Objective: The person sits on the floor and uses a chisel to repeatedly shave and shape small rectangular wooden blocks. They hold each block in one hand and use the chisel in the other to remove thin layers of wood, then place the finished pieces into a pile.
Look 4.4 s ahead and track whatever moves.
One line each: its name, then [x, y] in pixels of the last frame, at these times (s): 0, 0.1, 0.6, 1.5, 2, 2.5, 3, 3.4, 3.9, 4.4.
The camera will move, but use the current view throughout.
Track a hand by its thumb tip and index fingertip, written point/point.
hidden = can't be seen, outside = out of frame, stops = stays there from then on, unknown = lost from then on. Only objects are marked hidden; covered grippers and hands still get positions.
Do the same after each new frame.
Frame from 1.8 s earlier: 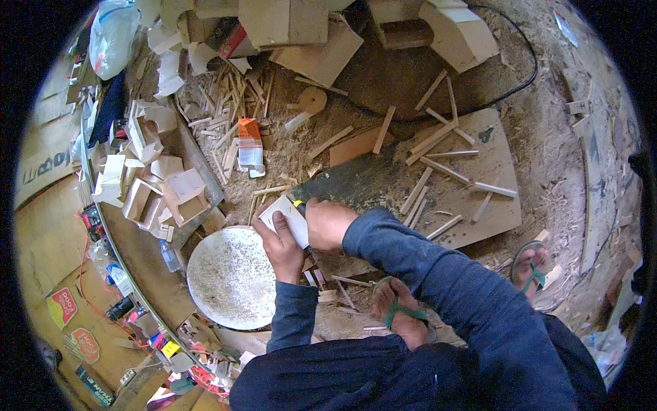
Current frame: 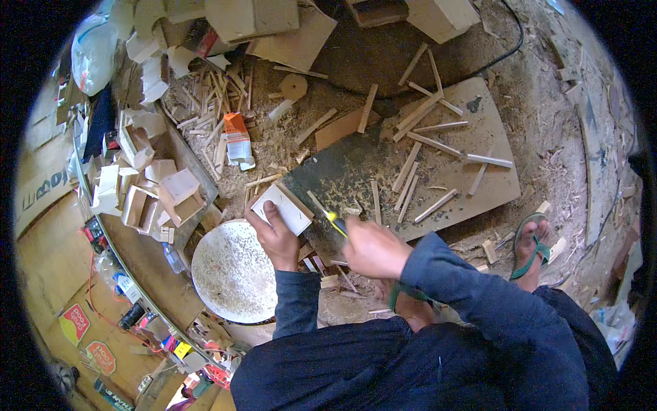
yellow and black utility knife: [335, 220] [328, 212] [337, 241] [355, 229] [297, 186] [335, 228] [332, 227] [342, 195] [312, 181] [309, 178]
pale angled wooden block: [282, 210] [283, 210] [283, 210] [285, 211] [286, 208] [288, 206] [288, 206] [285, 220] [293, 231] [293, 231]
left hand: [266, 204]/[259, 200] [267, 204]/[259, 199] [265, 202]/[255, 198] [266, 205]/[259, 194] [274, 199]/[265, 190] [271, 197]/[262, 190] [268, 197]/[260, 191] [257, 216]/[260, 200] [256, 228]/[266, 206] [259, 230]/[272, 203]
right hand: [351, 245]/[357, 236] [340, 233]/[347, 225] [355, 257]/[360, 245] [357, 238]/[344, 242] [309, 210]/[319, 198] [346, 249]/[354, 238] [338, 252]/[344, 236] [342, 222]/[353, 209] [307, 211]/[310, 207] [307, 214]/[312, 200]

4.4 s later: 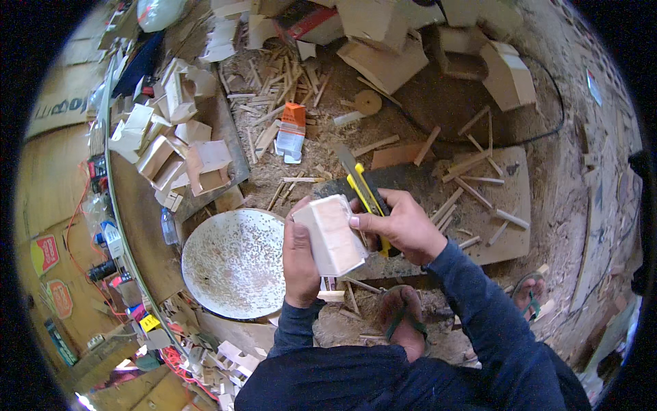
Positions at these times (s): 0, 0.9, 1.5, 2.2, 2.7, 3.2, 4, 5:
yellow and black utility knife: [362, 190] [353, 177] [333, 181] [349, 226] [390, 145] [397, 222] [392, 223] [386, 225]
pale angled wooden block: [331, 235] [305, 203] [299, 213] [329, 234] [336, 263] [245, 205] [145, 83] [156, 81]
hollow wooden block: hidden [229, 1] [229, 1] [229, 1] [229, 1] [229, 1] [229, 1] [242, 113]
left hand: [299, 225]/[315, 203] [329, 215]/[289, 198] [262, 211]/[291, 186] [300, 227]/[326, 209] [319, 239]/[329, 218] [207, 219]/[238, 187] [156, 78]/[127, 89] [278, 128]/[230, 136]
right hand: [353, 222]/[355, 212] [320, 213]/[338, 186] [316, 217]/[321, 201] [368, 211]/[356, 202] [404, 164]/[392, 141] [413, 235]/[410, 212] [409, 234]/[407, 219] [404, 236]/[403, 215]

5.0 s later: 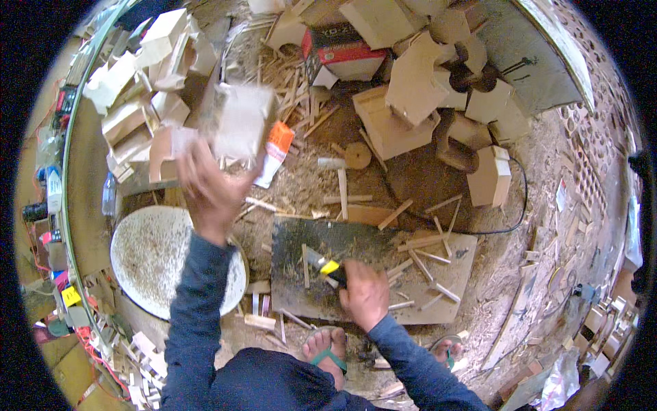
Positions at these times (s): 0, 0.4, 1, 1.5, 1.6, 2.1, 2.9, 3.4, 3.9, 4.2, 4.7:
yellow and black utility knife: [332, 270] [338, 257] [307, 259] [289, 246] [293, 275] [289, 228] [295, 286] [353, 240] [366, 243] [377, 245] [386, 247]
hollow wooden block: [241, 123] [273, 232] [273, 247] [270, 244] [271, 245] [267, 238] [265, 238] [207, 206] [162, 92] [202, 112] [202, 112]
left hand: [264, 148]/[213, 136] [282, 232]/[243, 217] [270, 232]/[241, 223] [270, 231]/[247, 225] [271, 230]/[248, 225] [272, 229]/[247, 223] [271, 228]/[245, 221] [227, 213]/[186, 198] [185, 101]/[179, 76] [229, 90]/[218, 59] [267, 154]/[251, 103]
right hand: [347, 284]/[350, 265] [336, 278]/[342, 252] [308, 277]/[314, 264] [286, 280]/[298, 259] [291, 295]/[301, 276] [292, 262]/[300, 250] [298, 306]/[306, 290] [349, 257]/[353, 244] [364, 261]/[369, 243] [372, 264]/[380, 247] [380, 265]/[385, 251]

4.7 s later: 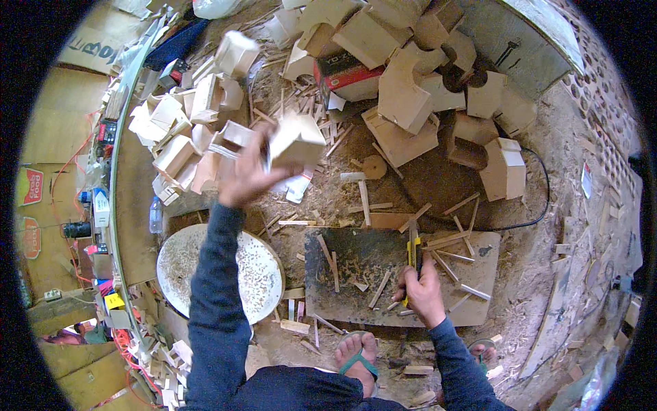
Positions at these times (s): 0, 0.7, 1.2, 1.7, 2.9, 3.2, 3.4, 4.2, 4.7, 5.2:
yellow and black utility knife: [414, 253] [370, 259] [340, 260] [322, 248] [318, 229] [334, 287] [356, 273] [403, 260] [399, 271] [396, 271]
pale angled wooden block: [236, 53] [236, 53] [236, 53] [236, 53] [236, 53] [236, 53] [236, 53] [236, 53] [270, 36] [270, 23]
small boxy wooden block: [296, 142] [315, 231] [304, 243] [304, 242] [299, 239] [304, 242] [303, 232] [201, 72] [250, 54] [250, 54]
left hand: [294, 173]/[277, 130] [310, 227]/[287, 207] [302, 230]/[305, 218] [300, 223]/[298, 221] [299, 221]/[296, 221] [312, 225]/[297, 219] [321, 240]/[297, 218] [205, 71]/[192, 52] [292, 37]/[284, 40] [259, 28]/[265, 31]
right hand: [409, 270]/[414, 257] [373, 276]/[376, 263] [342, 279]/[349, 268] [320, 279]/[332, 260] [320, 264]/[324, 249] [335, 311]/[346, 299] [361, 287]/[367, 282] [403, 274]/[410, 268] [396, 284]/[405, 278] [391, 283]/[403, 274]

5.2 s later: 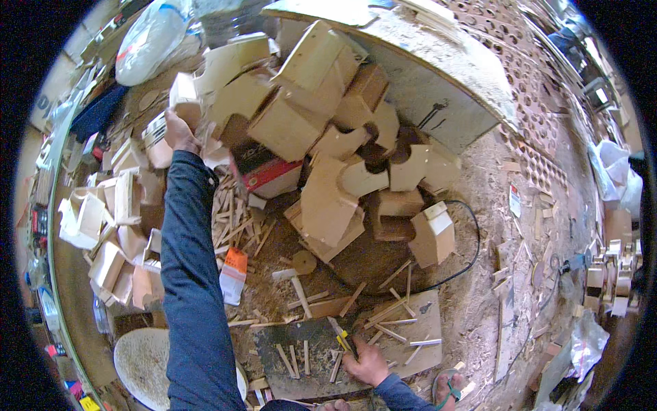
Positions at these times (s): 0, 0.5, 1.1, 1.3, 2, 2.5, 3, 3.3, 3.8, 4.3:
yellow and black utility knife: [345, 341] [343, 334] [284, 358] [273, 355] [280, 368] [272, 346] [293, 384] [297, 357] [294, 383] [280, 365]
pale angled wooden block: [185, 98] [239, 345] [243, 357] [248, 355] [254, 355] stops
left hand: [173, 105]/[179, 106] [235, 359]/[236, 353] [247, 356]/[217, 349] [253, 353]/[221, 341] [255, 351]/[226, 336] stops
right hand: [344, 354]/[352, 342] [342, 350]/[350, 335] [292, 374]/[296, 367] [281, 373]/[286, 365] [288, 389]/[293, 375] [282, 366]/[287, 353] [306, 403]/[307, 389] [307, 379]/[310, 367] [303, 399]/[308, 389] [287, 386]/[292, 371]

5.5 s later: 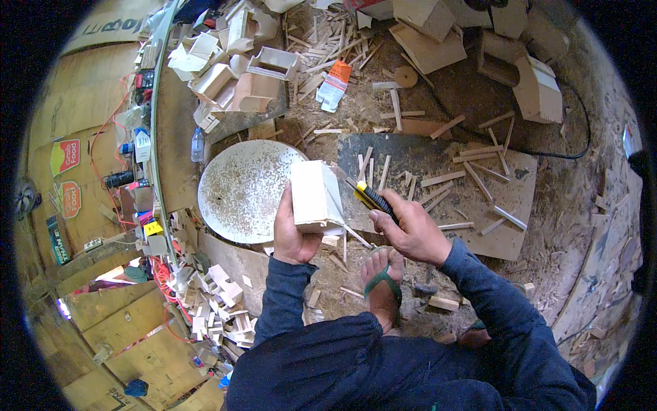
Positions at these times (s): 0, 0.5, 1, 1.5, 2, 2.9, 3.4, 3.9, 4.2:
yellow and black utility knife: [370, 196] [384, 185] [360, 202] [345, 189] [356, 219] [357, 225] [353, 201] [363, 231] [378, 238]
pale angled wooden block: [316, 196] [311, 187] [333, 194] [327, 193] [328, 195] [329, 193] [332, 193] [329, 192] [319, 208]
left hand: [287, 184]/[315, 172] [289, 192]/[280, 177] [321, 179]/[314, 176] [318, 178]/[311, 176] [317, 178]/[310, 177] [315, 176]/[308, 175] [317, 176]/[310, 174] [315, 176]/[310, 175] [293, 194]/[301, 187]
right hand: [375, 217]/[379, 205] [388, 207]/[393, 192] [363, 227]/[371, 216] [347, 217]/[355, 204] [361, 244]/[367, 232] [364, 251]/[370, 240] [361, 225]/[368, 213] [369, 255]/[375, 245] [386, 256]/[391, 245]

